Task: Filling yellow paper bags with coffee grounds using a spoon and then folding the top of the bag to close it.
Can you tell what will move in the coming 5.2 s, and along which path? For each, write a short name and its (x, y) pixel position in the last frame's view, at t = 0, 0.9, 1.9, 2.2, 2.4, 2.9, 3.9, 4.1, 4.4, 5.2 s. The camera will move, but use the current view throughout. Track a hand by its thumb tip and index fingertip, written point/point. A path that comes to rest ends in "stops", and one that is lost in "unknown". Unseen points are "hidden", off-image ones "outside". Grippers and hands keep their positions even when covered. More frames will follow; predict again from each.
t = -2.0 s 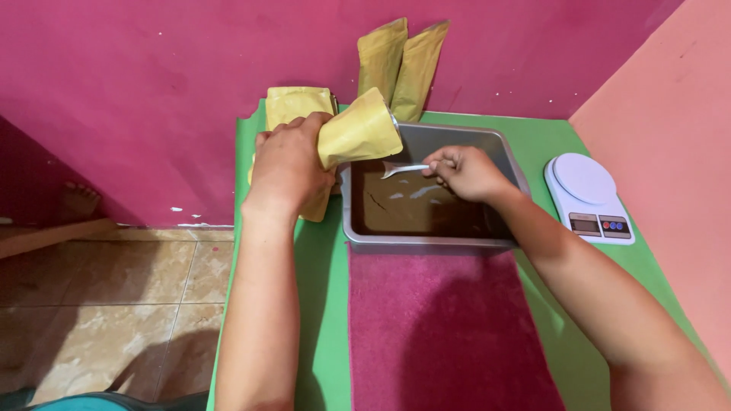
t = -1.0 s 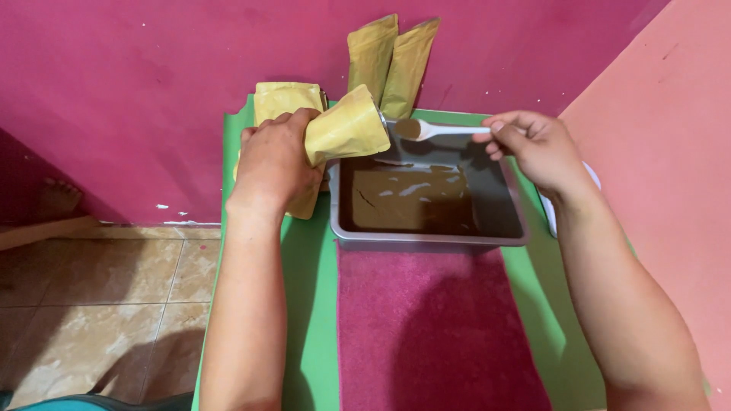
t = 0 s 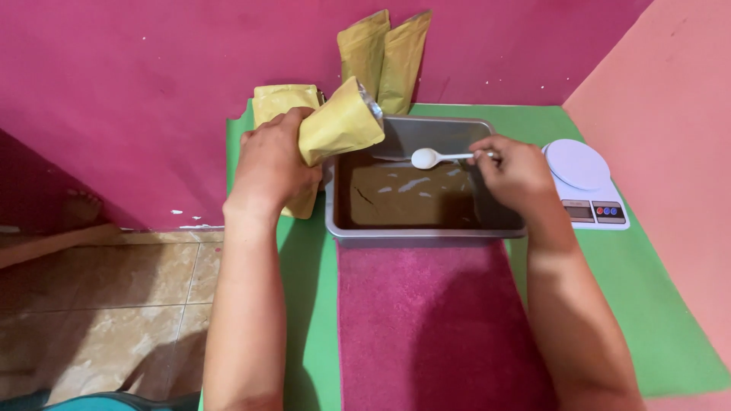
open yellow paper pouch: (332, 126) (333, 134) (346, 138) (346, 136) (347, 136) (352, 139) (347, 126) (344, 120) (338, 113) (344, 129)
white plastic spoon: (452, 156) (436, 155) (476, 120) (420, 190) (419, 181) (483, 129) (488, 161) (489, 160) (447, 173) (453, 162)
left hand: (315, 172)/(311, 117) (314, 174)/(312, 121) (323, 184)/(326, 125) (333, 183)/(324, 122) (336, 183)/(325, 122) (325, 187)/(331, 122) (332, 177)/(324, 110) (329, 173)/(321, 106) (322, 167)/(318, 100) (321, 179)/(320, 115)
right hand: (479, 154)/(472, 150) (476, 150)/(465, 148) (526, 128)/(514, 122) (445, 191)/(441, 195) (449, 177)/(437, 174) (529, 130)/(515, 129) (515, 159)/(511, 157) (507, 160)/(505, 161) (468, 177)/(467, 176) (483, 155)/(484, 156)

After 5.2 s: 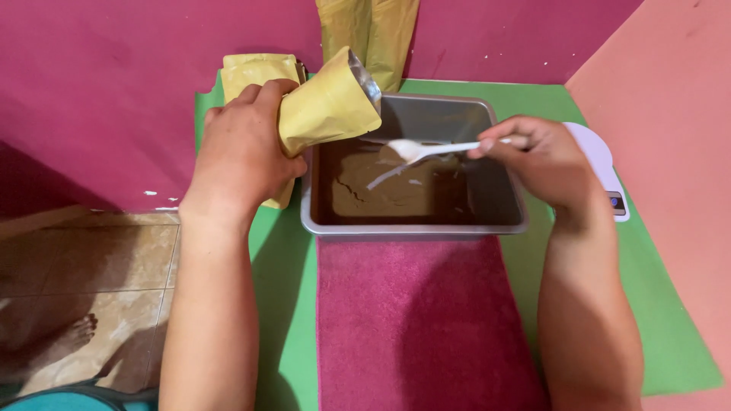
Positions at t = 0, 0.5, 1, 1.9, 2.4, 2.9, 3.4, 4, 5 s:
open yellow paper pouch: (322, 108) (356, 129) (337, 111) (336, 100) (346, 104) (408, 282) (387, 279) (407, 243) (412, 249)
white plastic spoon: (445, 148) (437, 129) (493, 153) (502, 219) stops
left hand: (295, 166)/(293, 90) (317, 179)/(328, 107) (304, 166)/(302, 90) (303, 165)/(298, 77) (374, 184)/(323, 59) (426, 314)/(392, 247) (405, 330)/(379, 244) (372, 268)/(352, 280) (391, 300)/(376, 256)
right hand: (480, 142)/(480, 142) (468, 138)/(474, 131) (515, 148)/(513, 153) (546, 242)/(541, 213) (449, 326)/(439, 298) (432, 380)/(413, 278) (418, 310)/(405, 273) (435, 279)/(437, 275) (416, 284)/(436, 261)

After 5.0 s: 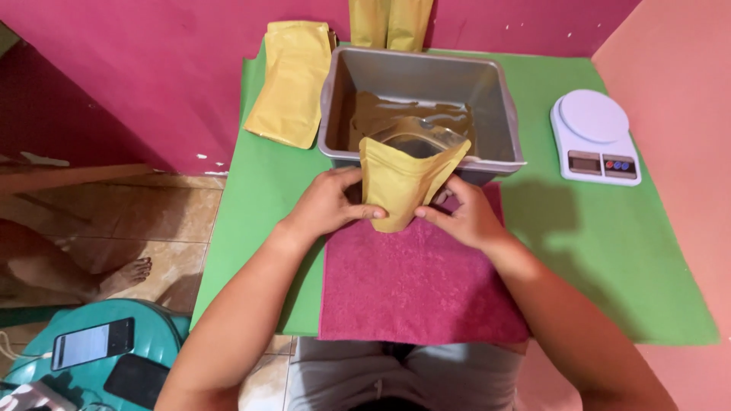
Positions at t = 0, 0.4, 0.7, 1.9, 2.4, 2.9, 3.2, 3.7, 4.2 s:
open yellow paper pouch: (408, 179) (410, 182) (406, 179) (405, 178) (412, 180) (431, 173) (424, 180) (421, 181) (438, 186)
left hand: (385, 219)/(376, 184) (411, 224)/(392, 184) (404, 213)/(383, 163) (369, 217)/(361, 207) (371, 221)/(362, 213) (377, 219)/(377, 202) (373, 235)/(373, 202) (373, 238)/(372, 199) (389, 249)/(387, 190)
right hand: (410, 212)/(430, 194) (405, 229)/(410, 195) (412, 226)/(416, 194) (431, 212)/(435, 209) (423, 220)/(430, 208) (408, 238)/(415, 202) (408, 240)/(412, 205) (407, 245)/(413, 205) (401, 244)/(410, 202)

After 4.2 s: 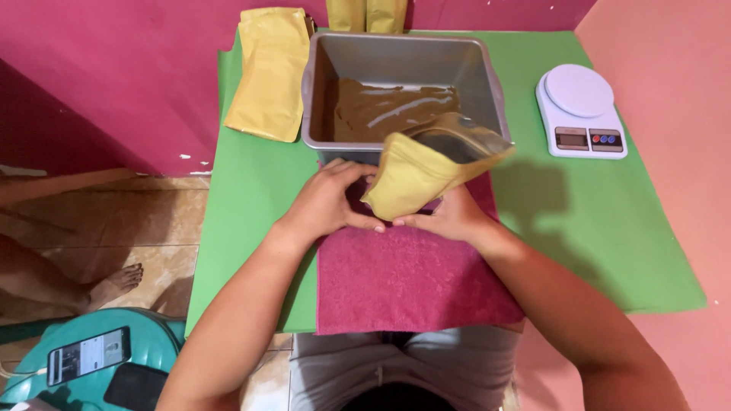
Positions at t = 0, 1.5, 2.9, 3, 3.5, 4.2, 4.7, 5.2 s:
open yellow paper pouch: (428, 169) (406, 168) (426, 158) (427, 159) (427, 155) (415, 161) (407, 169) (399, 171)
left hand: (383, 236)/(377, 176) (389, 226)/(374, 181) (392, 222)/(381, 180) (391, 223)/(382, 179) (392, 220)/(380, 181) (392, 217)/(377, 186) (394, 224)/(383, 180) (392, 237)/(385, 181)

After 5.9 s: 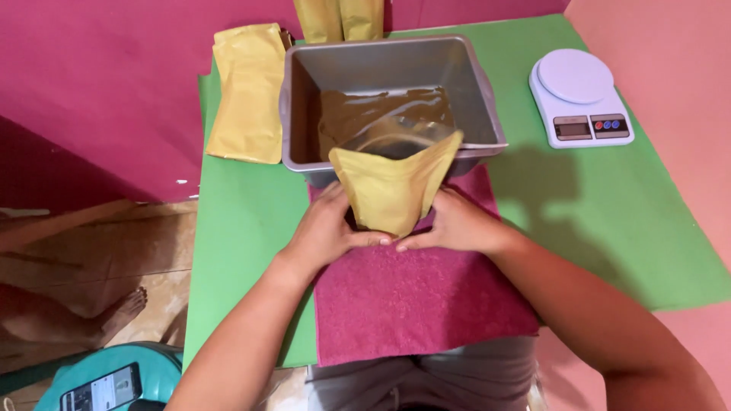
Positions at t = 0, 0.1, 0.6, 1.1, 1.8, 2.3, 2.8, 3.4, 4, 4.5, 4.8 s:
open yellow paper pouch: (392, 183) (397, 185) (417, 189) (405, 192) (422, 160) (425, 167) (406, 184) (406, 176) (407, 181) (419, 175) (423, 178)
left hand: (390, 245)/(375, 191) (390, 249)/(375, 198) (388, 245)/(370, 178) (390, 245)/(369, 185) (375, 249)/(363, 179) (377, 250)/(361, 186) (376, 242)/(367, 207) (376, 232)/(368, 198) (378, 240)/(365, 210) (386, 237)/(374, 201) (382, 235)/(376, 202)
right hand: (395, 252)/(391, 198) (396, 249)/(392, 195) (396, 238)/(395, 199) (397, 243)/(391, 210) (411, 225)/(419, 189) (403, 234)/(405, 192) (402, 233)/(411, 197) (417, 220)/(414, 195) (395, 251)/(392, 197) (393, 237)/(400, 191) (395, 245)/(401, 195)

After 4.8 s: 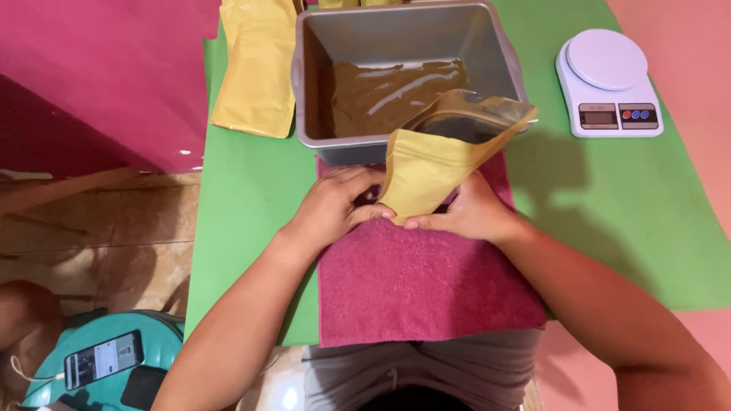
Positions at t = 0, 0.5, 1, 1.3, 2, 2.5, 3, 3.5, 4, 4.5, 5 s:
open yellow paper pouch: (440, 160) (424, 157) (426, 175) (421, 168) (420, 171) (420, 170) (411, 159) (426, 153) (418, 156) (420, 142) (422, 143)
left hand: (393, 217)/(389, 182) (394, 210)/(384, 191) (393, 222)/(382, 191) (395, 227)/(383, 173) (388, 200)/(381, 179) (381, 191)/(369, 190) (370, 186)/(362, 192) (372, 194)/(365, 189) (368, 204)/(360, 196) (373, 193)/(364, 189) (372, 196)/(363, 192)
right hand: (405, 228)/(414, 176) (408, 229)/(408, 189) (402, 234)/(402, 182) (405, 236)/(404, 178) (419, 212)/(425, 172) (437, 188)/(436, 173) (449, 183)/(452, 178) (443, 193)/(446, 185) (435, 203)/(445, 196) (447, 190)/(452, 188) (437, 198)/(446, 194)

